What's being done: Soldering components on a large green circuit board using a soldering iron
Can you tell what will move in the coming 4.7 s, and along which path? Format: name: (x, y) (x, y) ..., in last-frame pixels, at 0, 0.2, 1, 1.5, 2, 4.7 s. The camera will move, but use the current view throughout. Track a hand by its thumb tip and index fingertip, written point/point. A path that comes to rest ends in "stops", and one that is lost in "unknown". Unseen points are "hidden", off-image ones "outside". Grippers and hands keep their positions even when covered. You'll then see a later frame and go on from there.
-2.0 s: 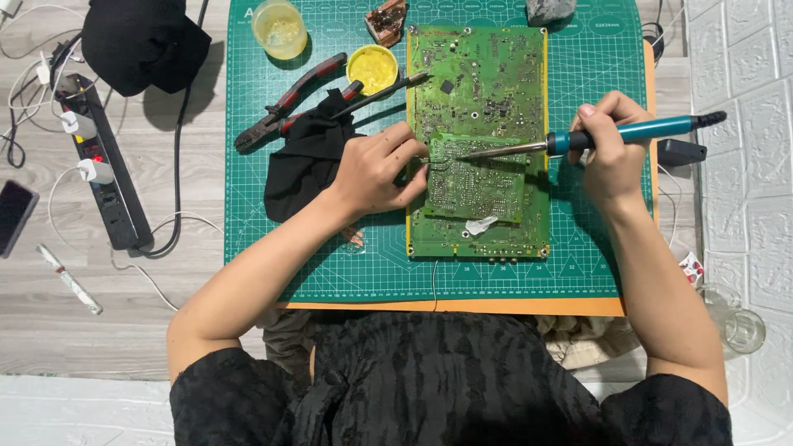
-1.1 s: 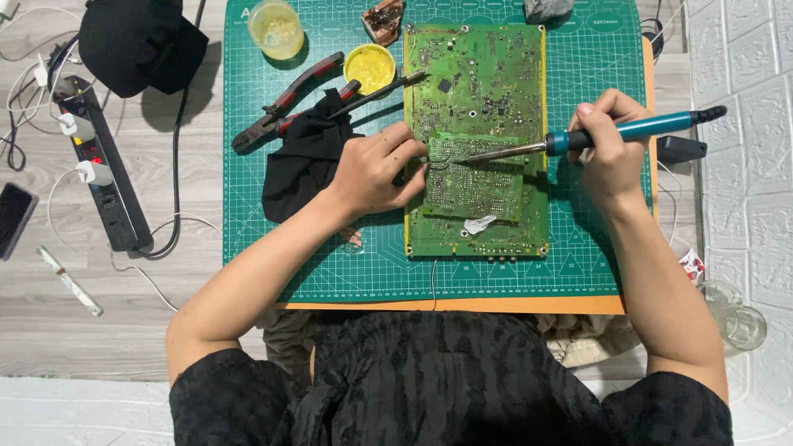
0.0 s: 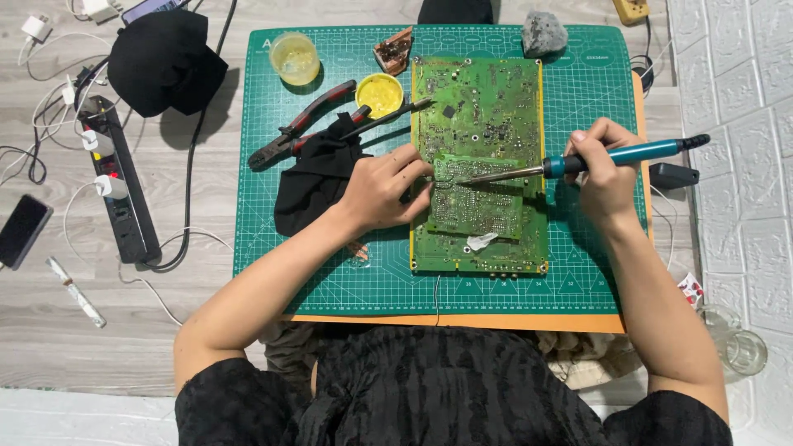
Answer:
teal soldering iron: (582, 162) (584, 160) (580, 162) (581, 161) (580, 161) (602, 146)
metal tweezers: (423, 183) (422, 182) (420, 182) (419, 182) (420, 183) (405, 189)
right hand: (575, 133)/(584, 160) (578, 131)/(587, 158) (572, 132)/(582, 159) (568, 131)/(574, 159) (569, 129)/(573, 159) (609, 113)/(620, 144)

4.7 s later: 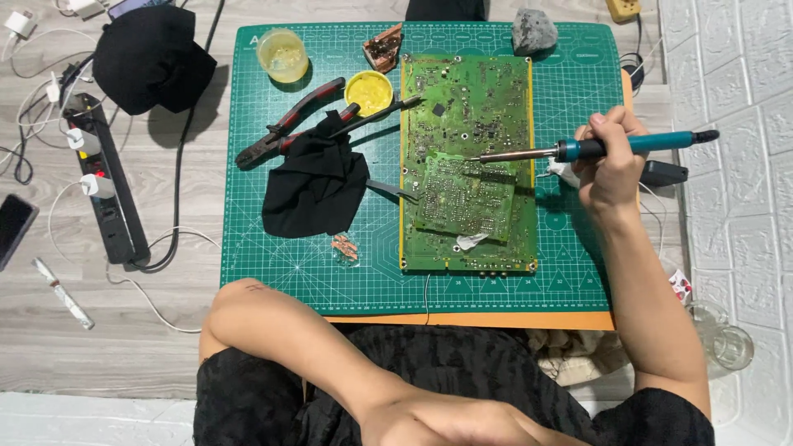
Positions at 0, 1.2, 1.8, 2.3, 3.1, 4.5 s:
teal soldering iron: (592, 147) (592, 149) (594, 150) (594, 152) (582, 152) (575, 154)
metal tweezers: (392, 190) (392, 190) (392, 190) (392, 190) (392, 190) (410, 175)
right hand: (599, 114)/(611, 145) (596, 116)/(598, 141) (595, 114)/(596, 141) (596, 115)/(596, 142) (581, 120)/(583, 146) (571, 124)/(574, 149)

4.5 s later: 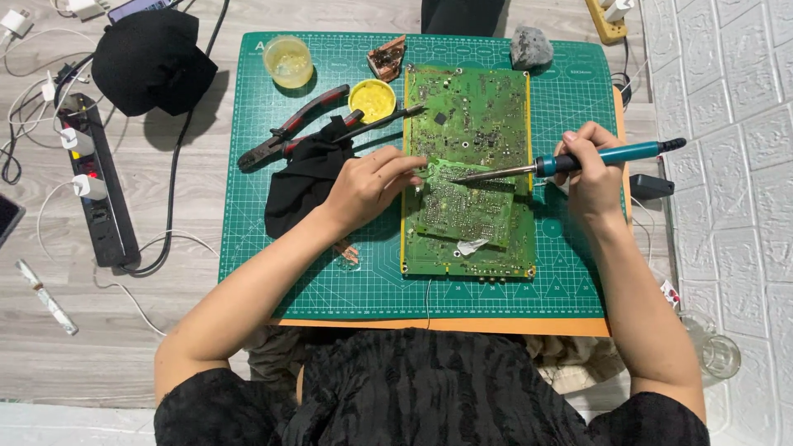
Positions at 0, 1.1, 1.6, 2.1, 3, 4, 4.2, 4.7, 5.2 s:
teal soldering iron: (570, 162) (561, 171) (557, 172) (553, 173) (554, 172) (566, 168) (563, 170) (560, 172) (570, 166)
metal tweezers: (413, 177) (403, 185) (402, 186) (404, 187) (404, 185) (405, 193) stops
left hand: (418, 173)/(422, 165) (412, 189)/(413, 186) (412, 186)/(415, 182) (410, 187)/(415, 186) (410, 184)/(413, 182) (410, 191)/(409, 191) stops
right hand: (566, 133)/(569, 157) (555, 140)/(557, 166) (550, 143)/(553, 168) (543, 145)/(548, 168) (546, 144)/(549, 167) (560, 139)/(563, 163) (554, 141)/(557, 164) (551, 143)/(556, 168) (568, 137)/(568, 161)

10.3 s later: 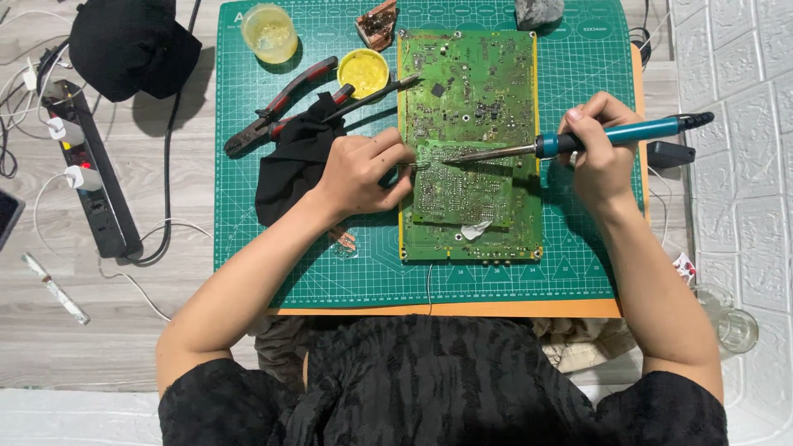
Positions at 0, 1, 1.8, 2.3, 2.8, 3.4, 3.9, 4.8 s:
left hand: (408, 168)/(408, 165) (416, 165)/(415, 159) (409, 140)/(417, 132) (408, 141)/(419, 142) (415, 142)/(421, 137) (417, 149)/(417, 152) (415, 144)/(418, 141) (407, 159)/(408, 156)

